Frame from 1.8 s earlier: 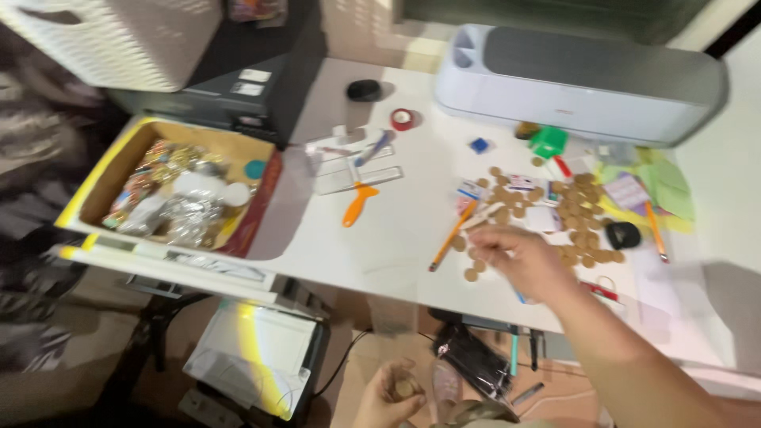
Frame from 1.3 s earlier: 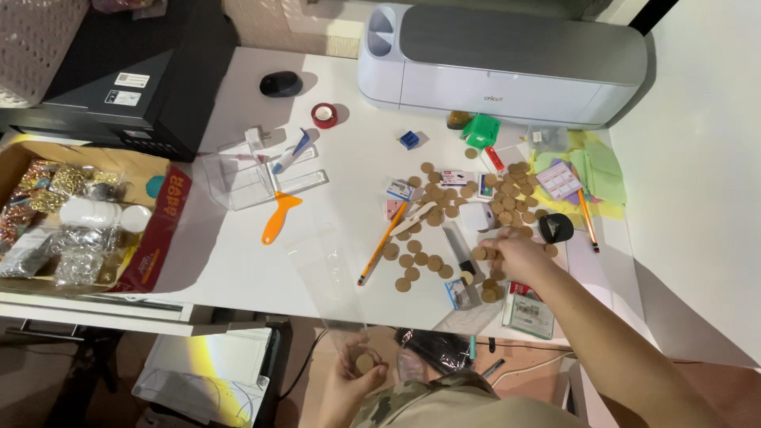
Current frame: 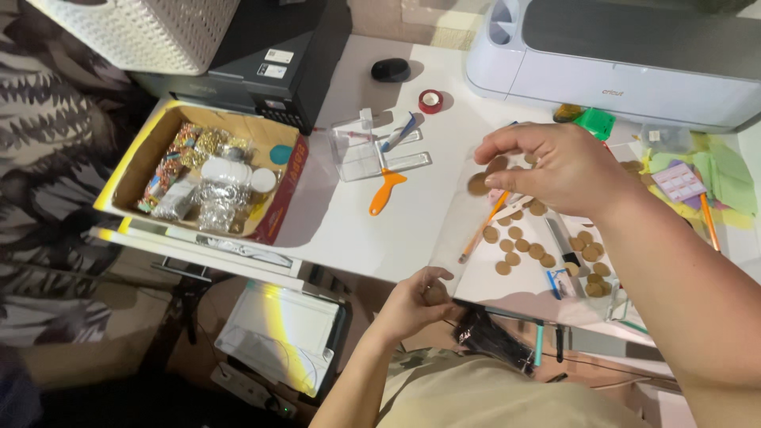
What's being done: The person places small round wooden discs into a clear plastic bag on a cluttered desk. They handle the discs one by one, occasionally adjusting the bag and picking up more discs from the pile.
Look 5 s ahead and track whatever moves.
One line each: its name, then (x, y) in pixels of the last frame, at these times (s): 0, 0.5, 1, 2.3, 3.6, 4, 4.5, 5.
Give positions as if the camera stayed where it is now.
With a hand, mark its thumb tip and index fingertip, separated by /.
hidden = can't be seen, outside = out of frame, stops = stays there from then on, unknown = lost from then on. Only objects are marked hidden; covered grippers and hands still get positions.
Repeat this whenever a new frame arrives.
clear plastic bag: (459, 232) (390, 233) (333, 242) (397, 281) (479, 239) (366, 244) (332, 254) (326, 238)
small blue and white staple box: (560, 283) (560, 283) (560, 283) (560, 283) (560, 283) (560, 283) (534, 281) (523, 280)
bunch of round wooden discs: hidden hidden (514, 279) (526, 243) hidden hidden hidden hidden
left hand: (453, 310)/(449, 281) (403, 290)/(402, 265) (356, 306)/(350, 289) (405, 347)/(404, 329) (483, 301)/(477, 276) (409, 296)/(392, 276) (382, 300)/(364, 284) (368, 279)/(351, 265)
right hand: (494, 182)/(485, 159) (516, 234)/(518, 231) (505, 274)/(520, 266) (520, 249)/(523, 237) (591, 206)/(586, 199) (544, 303)/(550, 298) (527, 293)/(532, 282) (558, 274)/(554, 264)

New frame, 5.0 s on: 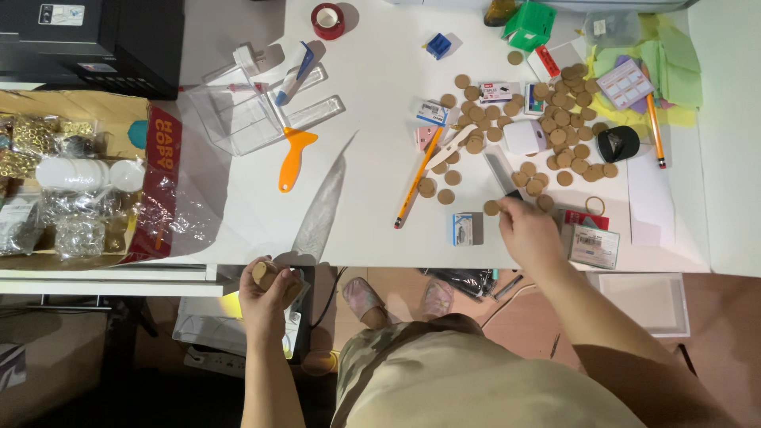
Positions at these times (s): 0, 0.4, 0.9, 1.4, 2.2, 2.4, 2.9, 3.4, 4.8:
clear plastic bag: (226, 235) (223, 227) (225, 226) (221, 226) (223, 228) (226, 225) (240, 222) (244, 253) (253, 281)
flat white plastic tool: (451, 146) (451, 146) (451, 146) (442, 153) (380, 177) stops
bunch of round wooden discs: hidden (474, 211) (482, 190) (462, 173) (434, 149) (440, 149) (463, 143) (451, 175) (460, 169)
left hand: (291, 271)/(269, 258) (290, 268)/(268, 255) (293, 270)/(273, 257) (287, 272)/(271, 260) (288, 272)/(272, 259) (288, 272)/(271, 258) (307, 276)/(293, 258) (310, 307)/(296, 287) (319, 334)/(306, 313)
right hand: (502, 213)/(497, 203) (481, 218)/(472, 196) (470, 173)/(467, 153) (456, 151)/(454, 147) (422, 154)/(429, 143) (435, 146)/(438, 142) (459, 149)/(465, 152) (439, 172)/(440, 159) (458, 162)/(467, 155)

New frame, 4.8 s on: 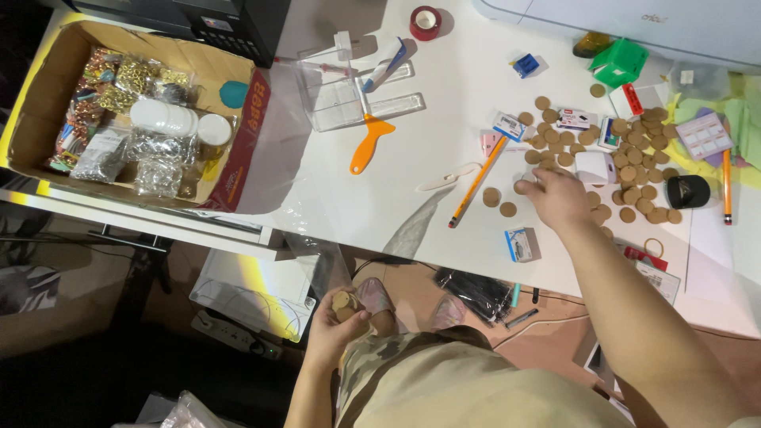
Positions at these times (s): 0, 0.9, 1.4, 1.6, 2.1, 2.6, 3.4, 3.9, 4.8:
clear plastic bag: (312, 252) (458, 207) (471, 207) (469, 207) (464, 196) (434, 202) (395, 213) (339, 216) (352, 206)
bunch of round wooden discs: (523, 187) (537, 138) (505, 129) (495, 143) (490, 128) (397, 183) (397, 183) (407, 179) (402, 193)
left hand: (366, 316)/(354, 294) (448, 293)/(446, 261) (453, 291)/(453, 265) (453, 291)/(454, 263) (450, 282)/(451, 256) (443, 268)/(442, 238) (403, 280)/(393, 257) (336, 270)/(355, 257) (333, 255)/(348, 256)
right hand: (525, 178)/(533, 174) (511, 160)/(507, 141) (534, 123)/(495, 121) (512, 135)/(500, 129) (518, 110)/(485, 117) (464, 125)/(471, 119) (399, 162)/(399, 152) (410, 187)/(403, 175) (402, 200)/(397, 186)

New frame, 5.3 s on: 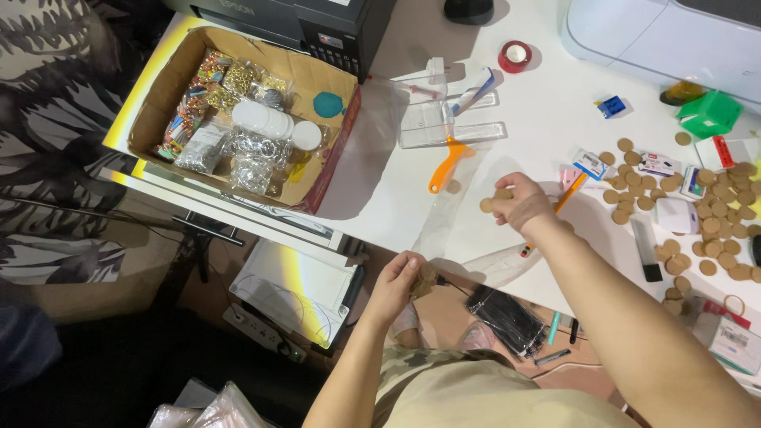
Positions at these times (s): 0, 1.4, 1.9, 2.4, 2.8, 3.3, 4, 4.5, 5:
clear plastic bag: (442, 220) (518, 230) (536, 225) (422, 237) (435, 260) (511, 271) (507, 272) (600, 287) (537, 284)
green and white box: (735, 345) (735, 345) (735, 345) (735, 345) (735, 345) (735, 345) (735, 345) (735, 345) outside
bunch of round wooden discs: (493, 201) (610, 179) (510, 242) hidden hidden hidden hidden hidden hidden
bunch of round wooden discs: hidden (596, 250) (596, 250) (576, 244) (567, 233) (561, 245) (585, 239) (606, 269) hidden
left hand: (418, 263)/(428, 270) (469, 264)/(469, 276) (486, 262)/(491, 273) (439, 300)/(426, 290) (446, 321)/(435, 311) (501, 338)/(493, 313) (500, 338)/(489, 315) (573, 351)/(560, 326) (543, 339)/(531, 326)
right hand: (496, 207)/(496, 187) (604, 192)/(580, 184) (613, 177)/(597, 172) (574, 246)/(580, 239) (567, 234)/(561, 218) (562, 245)/(564, 237) (578, 246)/(584, 238) (727, 271)/(743, 250) (689, 331)/(694, 306)

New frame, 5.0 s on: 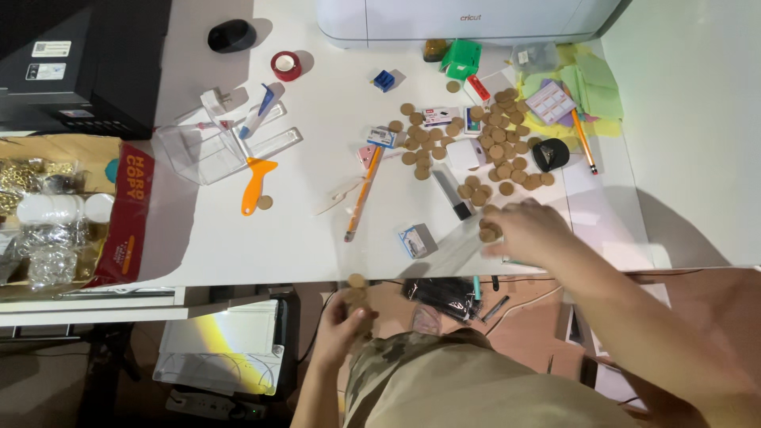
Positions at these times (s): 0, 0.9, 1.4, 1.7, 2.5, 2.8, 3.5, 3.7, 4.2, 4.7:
clear plastic bag: (353, 262) (346, 265) (375, 275) (389, 264) (419, 239) (364, 248) (382, 244) (402, 242) (436, 238) (435, 248)
green and white box: (553, 242) (600, 230) stops
bunch of round wooden discs: (489, 228) (489, 228) (490, 220) (490, 226) (418, 251) hidden hidden hidden hidden hidden
bunch of round wooden discs: hidden hidden hidden hidden hidden (493, 214) (482, 212) (476, 193) (449, 218) hidden
left hand: (366, 311)/(366, 301) (371, 327)/(366, 315) (388, 339)/(381, 319) (401, 328)/(393, 320) (420, 306)/(411, 286) (374, 315)/(368, 304) (385, 316)/(372, 301) (402, 318)/(389, 292) (429, 318)/(419, 288) (445, 301)/(429, 275)
right hand: (486, 251)/(489, 227) (518, 235)/(526, 201) (487, 235)/(485, 218) (487, 231)/(485, 223) (477, 170)/(477, 157) (484, 213)/(495, 211) (473, 215)/(480, 212) (476, 207)/(480, 194) (461, 196)/(453, 179) (445, 212)/(428, 191)

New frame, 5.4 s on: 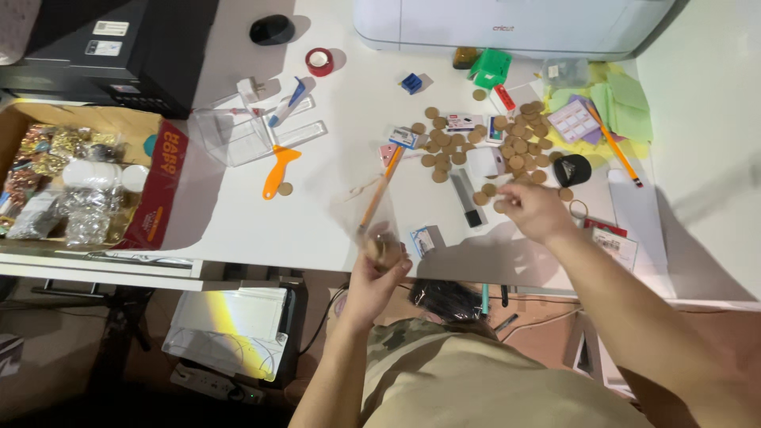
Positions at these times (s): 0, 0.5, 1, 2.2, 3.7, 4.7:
clear plastic bag: (366, 220) (354, 220) (336, 210) (383, 177) (351, 194) (370, 223)
bunch of round wooden discs: hidden (506, 208) (485, 200) (401, 127) hidden hidden
left hand: (407, 264)/(391, 235) (389, 236)/(377, 240) (368, 231)/(355, 225) (394, 225)/(379, 208) (382, 217)/(375, 201) (392, 267)/(384, 254)
right hand: (501, 203)/(500, 192) (499, 214)/(500, 207) (491, 204)/(493, 192) (399, 133)/(400, 118) (503, 137)/(501, 129) (523, 192)/(526, 181)

